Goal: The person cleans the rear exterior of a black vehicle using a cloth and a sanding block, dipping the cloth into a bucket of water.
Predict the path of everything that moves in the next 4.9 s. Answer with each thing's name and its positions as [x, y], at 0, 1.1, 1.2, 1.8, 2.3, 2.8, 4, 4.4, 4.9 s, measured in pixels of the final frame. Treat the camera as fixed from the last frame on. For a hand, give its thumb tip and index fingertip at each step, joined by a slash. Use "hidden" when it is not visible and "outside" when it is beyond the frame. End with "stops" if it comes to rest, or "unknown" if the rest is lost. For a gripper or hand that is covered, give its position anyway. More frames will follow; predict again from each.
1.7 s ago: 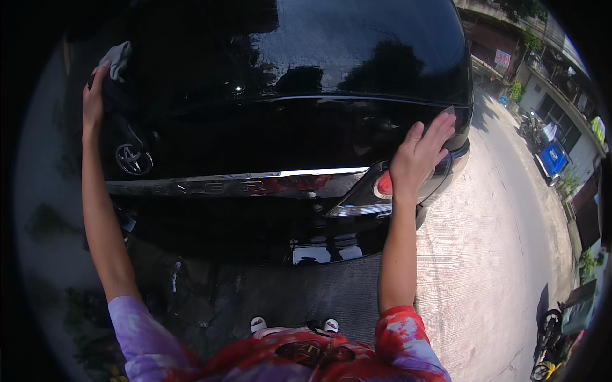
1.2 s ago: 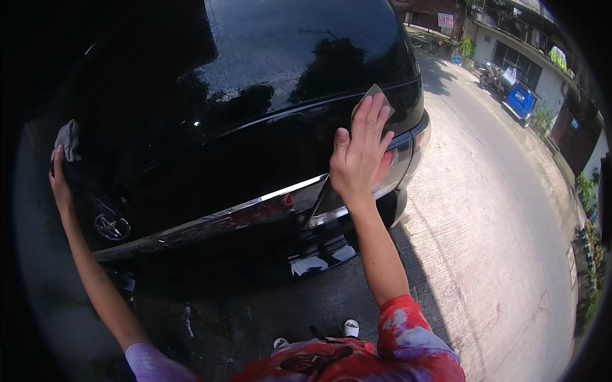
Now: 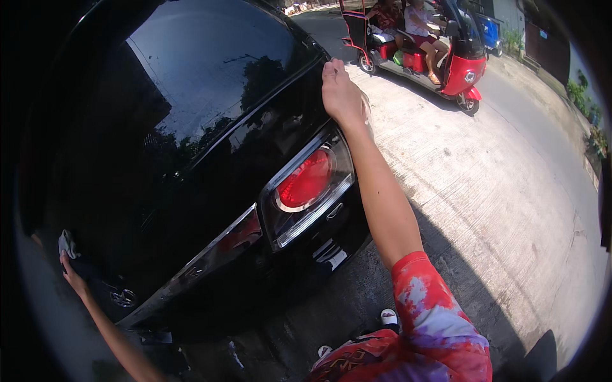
dark and grey cloth: [66, 246] [76, 226] [73, 229] [84, 205] [84, 211] [103, 243] outside outside outside
grey and yellow sanding block: [336, 64] [158, 245] [188, 190] [303, 121] [211, 289] [323, 218] [328, 283] [272, 359] outside
left hand: [63, 255]/[64, 246] [67, 246]/[69, 237] [62, 250]/[66, 241] [68, 242]/[70, 233] [68, 241]/[70, 233] [101, 254]/[86, 260] outside outside outside
right hand: [325, 62]/[334, 60] [173, 280]/[151, 253] [201, 230]/[176, 197] [321, 150]/[299, 138] [190, 262]/[170, 226] [305, 210]/[300, 187] [334, 285]/[324, 272] [277, 365]/[269, 362] outside

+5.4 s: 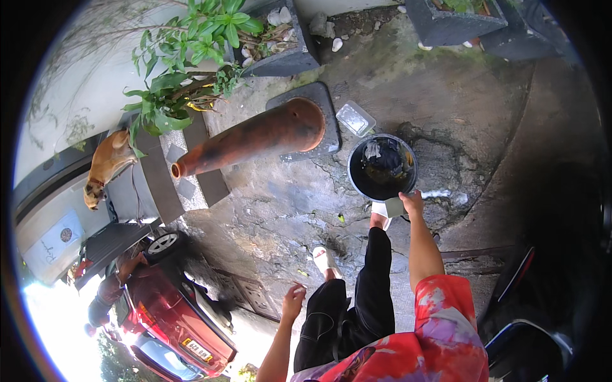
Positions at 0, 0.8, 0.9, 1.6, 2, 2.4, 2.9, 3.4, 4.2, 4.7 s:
dark and grey cloth: [382, 167] [346, 184] [340, 187] [453, 129] [453, 65] [465, 122] [501, 225] hidden hidden hidden
grey and yellow sanding block: [395, 206] [334, 279] [342, 290] [484, 172] [475, 118] [494, 140] [446, 224] [373, 305] [454, 366] hidden
black plastic bucket: [382, 167] [352, 195] [378, 209] [520, 132] [502, 99] [503, 118] stops
left hand: [305, 289]/[302, 285] [364, 192]/[365, 168] [370, 208]/[379, 187] [496, 120]/[501, 104] [500, 52]/[506, 49] [526, 110]/[529, 109] unknown
right hand: [399, 192]/[415, 190] [342, 240]/[360, 248] [353, 255]/[369, 266] [501, 165]/[500, 171] [490, 120]/[486, 133] [496, 132]/[494, 143] [543, 274]/[541, 271] [381, 303]/[380, 301] [451, 377]/[447, 373] unknown

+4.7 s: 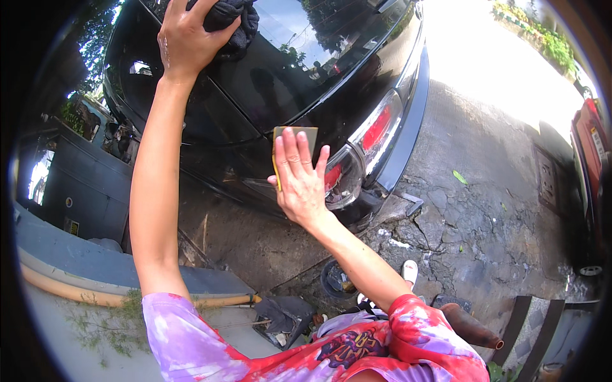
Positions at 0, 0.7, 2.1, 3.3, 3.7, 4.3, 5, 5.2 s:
grey and yellow sanding block: [295, 150] [326, 125] [389, 61] [320, 164] [310, 150] [394, 58] [403, 74] [347, 126]
right hand: [280, 164]/[298, 126] [311, 136]/[331, 99] [365, 74]/[382, 55] [353, 179]/[316, 173] [329, 185]/[301, 163] [371, 75]/[388, 54] [375, 83]/[392, 75] [330, 137]/[352, 107]

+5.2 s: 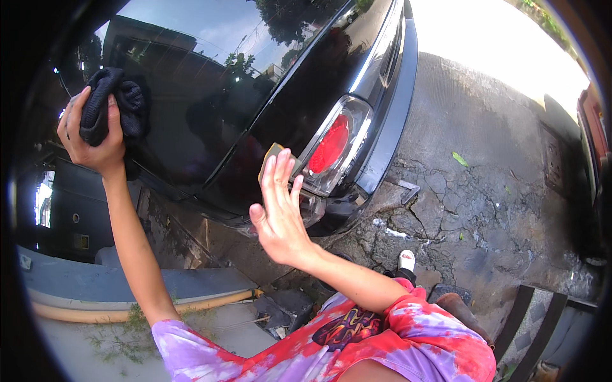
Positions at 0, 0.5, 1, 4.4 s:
dark and grey cloth: [113, 104] [117, 102] [119, 92] hidden
grey and yellow sanding block: [273, 164] [303, 68] [353, 29] [253, 169]
left hand: [110, 94]/[90, 89] [112, 91]/[93, 85] [116, 82]/[97, 76] unknown
right hand: [251, 184]/[280, 137] [272, 122]/[285, 75] [314, 60]/[341, 25] [270, 203]/[248, 182]

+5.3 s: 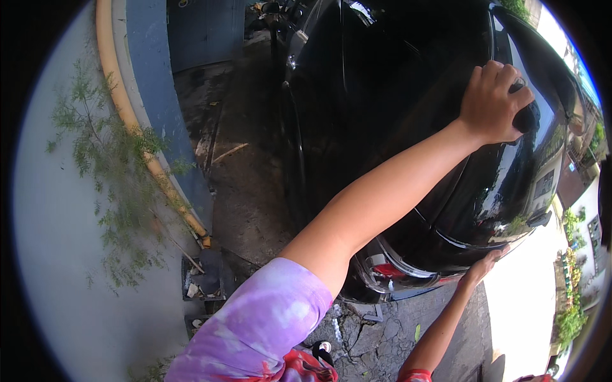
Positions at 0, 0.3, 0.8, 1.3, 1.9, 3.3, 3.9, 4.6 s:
dark and grey cloth: [525, 111] [492, 93] [489, 77] [480, 63] [453, 48] [525, 201] [533, 214] [547, 193]
grey and yellow sanding block: [500, 251] [451, 254] [515, 237] [532, 236] [509, 234] [512, 231] [507, 237] [496, 241]
left hand: [521, 121]/[526, 100] [514, 98]/[516, 83] [502, 79]/[495, 55] [494, 68]/[480, 40] [468, 53]/[454, 28] [529, 210]/[534, 216] [516, 229]/[531, 223] [545, 200]/[552, 190]
right hand: [495, 254]/[499, 247] [434, 259]/[462, 248] [495, 243]/[513, 234] [522, 230]/[530, 228] [509, 229]/[521, 226] [515, 227]/[520, 227] [492, 236]/[508, 232] [489, 240]/[503, 238]

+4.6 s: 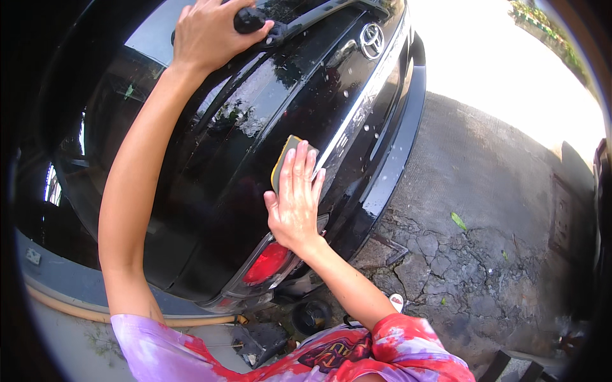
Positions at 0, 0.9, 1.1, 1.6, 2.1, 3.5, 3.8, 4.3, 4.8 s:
dark and grey cloth: [249, 21] hidden hidden hidden [293, 39] [303, 37] [301, 40] hidden hidden
grey and yellow sanding block: [290, 162] [265, 165] [356, 65] [289, 134] [275, 163] [347, 96] [338, 86] [370, 47] [313, 106]
left hand: [266, 24]/[250, 5] [295, 37]/[299, 4] [313, 29]/outside [302, 33]/[310, 2] [293, 38]/[301, 13] [307, 38]/[318, 12] [303, 37]/[316, 12] [317, 29]/[332, 3] [303, 42]/[316, 18]
right hand: [272, 179]/[300, 142] [250, 207]/[254, 160] [336, 71]/[361, 52] [267, 166]/[282, 123] [271, 150]/[297, 106] [319, 112]/[350, 89] [316, 103]/[342, 79] [353, 50]/[371, 34] [286, 142]/[309, 103]

